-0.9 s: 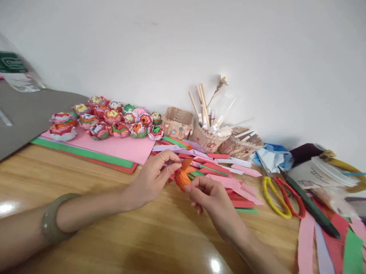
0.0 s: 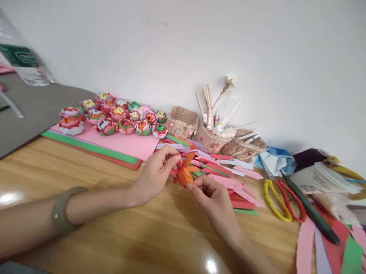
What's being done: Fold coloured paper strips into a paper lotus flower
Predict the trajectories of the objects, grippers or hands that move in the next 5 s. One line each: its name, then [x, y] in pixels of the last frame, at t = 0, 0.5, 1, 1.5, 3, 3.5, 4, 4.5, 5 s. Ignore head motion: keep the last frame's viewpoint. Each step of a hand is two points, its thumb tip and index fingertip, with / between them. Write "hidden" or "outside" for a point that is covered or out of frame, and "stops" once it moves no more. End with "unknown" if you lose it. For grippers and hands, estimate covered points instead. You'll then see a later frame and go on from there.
orange and red paper lotus flower: [184, 174] [190, 182] [196, 187] [191, 188] [190, 196] [188, 202] [187, 197] [183, 192] [184, 191]
left hand: [179, 156]/[179, 160] [189, 157]/[184, 166] [193, 183]/[192, 169] [194, 177]/[190, 168] [193, 184]/[190, 180] [192, 183]/[187, 179] [186, 180]/[183, 186] [186, 177]/[183, 178] [188, 159]/[190, 166]
right hand: [186, 182]/[193, 195] [210, 168]/[203, 167] [198, 174]/[194, 172] [195, 180]/[192, 172] [193, 186]/[200, 191] [196, 183]/[196, 186] [197, 184]/[194, 192] [195, 182]/[190, 186] [199, 185]/[193, 190]

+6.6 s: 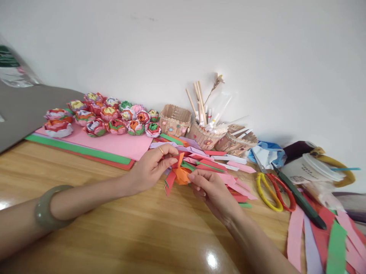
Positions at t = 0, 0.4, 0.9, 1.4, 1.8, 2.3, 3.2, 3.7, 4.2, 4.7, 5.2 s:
orange and red paper lotus flower: [179, 174] [172, 171] [189, 170] [185, 166] [187, 168] [188, 176] [186, 186] [185, 186] [186, 189] [182, 187] [184, 185]
left hand: [175, 157]/[176, 162] [176, 146]/[175, 151] [175, 159]/[180, 146] [182, 168]/[186, 153] [180, 167]/[186, 159] [180, 171]/[187, 170] [186, 177]/[184, 172] [182, 177]/[178, 174] [191, 184]/[184, 177] [182, 174]/[186, 176] [183, 175]/[185, 172]
right hand: [186, 174]/[195, 185] [203, 161]/[201, 174] [199, 162]/[194, 174] [194, 168]/[192, 164] [190, 178]/[189, 172] [185, 181]/[193, 179] [188, 174]/[187, 174] [188, 173]/[186, 174] [189, 179]/[184, 171] [186, 177]/[184, 172] [186, 177]/[187, 173]

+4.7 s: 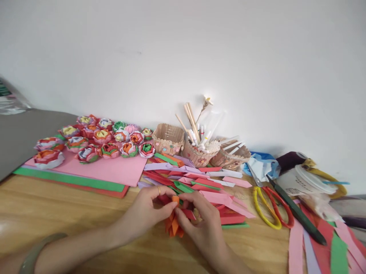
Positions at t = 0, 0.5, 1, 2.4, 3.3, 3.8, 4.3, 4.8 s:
orange and red paper lotus flower: [175, 217] [177, 214] [175, 215] [176, 226] [176, 223] [174, 220] stops
left hand: [175, 202]/[179, 203] [176, 202]/[178, 199] [178, 206]/[177, 199] [180, 210]/[174, 208] [177, 206]/[173, 203] [172, 202]/[171, 209] [176, 203]/[174, 207] [174, 207]/[172, 209]
right hand: [179, 205]/[176, 200] [179, 205]/[180, 201] [181, 207]/[183, 208] [175, 213]/[181, 210] [177, 207]/[180, 208] [180, 205]/[178, 210] [182, 202]/[178, 204] [182, 205]/[179, 213]

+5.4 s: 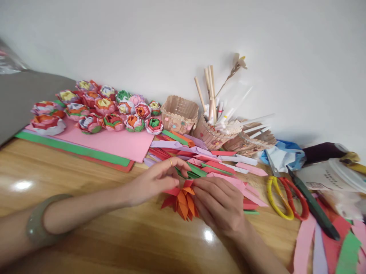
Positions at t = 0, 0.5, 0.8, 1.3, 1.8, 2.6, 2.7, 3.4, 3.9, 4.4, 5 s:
orange and red paper lotus flower: [183, 199] [189, 187] [188, 178] [186, 179] [185, 180] [186, 174] [187, 173] [192, 185] [194, 192] [198, 198] [193, 186]
left hand: [180, 183]/[190, 175] [185, 186]/[191, 188] [183, 185]/[188, 191] [180, 179]/[182, 182] [178, 173]/[178, 178] [173, 162]/[175, 163] [175, 159]/[172, 161] [188, 187]/[191, 174] [189, 189]/[196, 179] [192, 194]/[205, 188] [188, 185]/[190, 171]
right hand: [195, 193]/[188, 194] [218, 187]/[216, 185] [195, 184]/[196, 194] [196, 180]/[195, 191] [194, 180]/[196, 192] [202, 180]/[203, 186] [198, 189]/[207, 163] [186, 193]/[190, 166] [187, 197]/[190, 177] [188, 204]/[199, 196] [215, 171]/[209, 163]

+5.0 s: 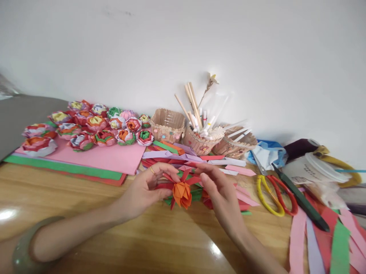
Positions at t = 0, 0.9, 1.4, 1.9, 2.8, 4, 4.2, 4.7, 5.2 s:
orange and red paper lotus flower: [181, 191] [180, 197] [180, 199] [178, 205] [177, 216] [180, 230] [181, 222] [181, 218] [178, 218]
left hand: [176, 191]/[178, 177] [178, 196]/[178, 193] [176, 200]/[180, 200] [175, 215]/[180, 213] [180, 217]/[184, 209] [179, 217]/[175, 216] [181, 205]/[173, 208] [180, 204]/[174, 199] [178, 204]/[175, 201]
right hand: [200, 174]/[196, 168] [185, 196]/[181, 193] [186, 205]/[180, 197] [193, 221]/[179, 208] [180, 210]/[183, 215] [178, 216]/[186, 212] [178, 208]/[184, 202] [177, 202]/[185, 200] [180, 200]/[184, 203]

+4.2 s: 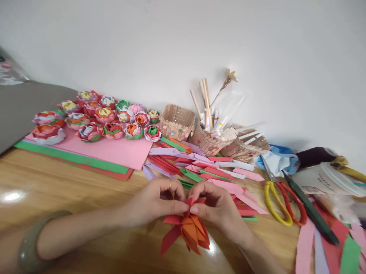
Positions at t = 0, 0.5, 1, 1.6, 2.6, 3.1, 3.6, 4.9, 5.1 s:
orange and red paper lotus flower: [190, 225] [189, 220] [185, 220] [182, 213] [183, 207] [184, 205] [183, 192] [183, 187] [184, 190]
left hand: [191, 208]/[181, 209] [188, 205]/[182, 200] [186, 205]/[182, 201] [175, 196]/[176, 201] [179, 194]/[179, 198] [183, 180]/[186, 181] [184, 190]/[186, 196] [178, 179]/[177, 184] [178, 174]/[176, 179]
right hand: [188, 210]/[193, 204] [186, 204]/[193, 202] [188, 201]/[192, 205] [188, 198]/[185, 200] [192, 196]/[189, 205] [198, 194]/[190, 199] [190, 191]/[192, 202] [194, 190]/[195, 202] [208, 180]/[207, 193]

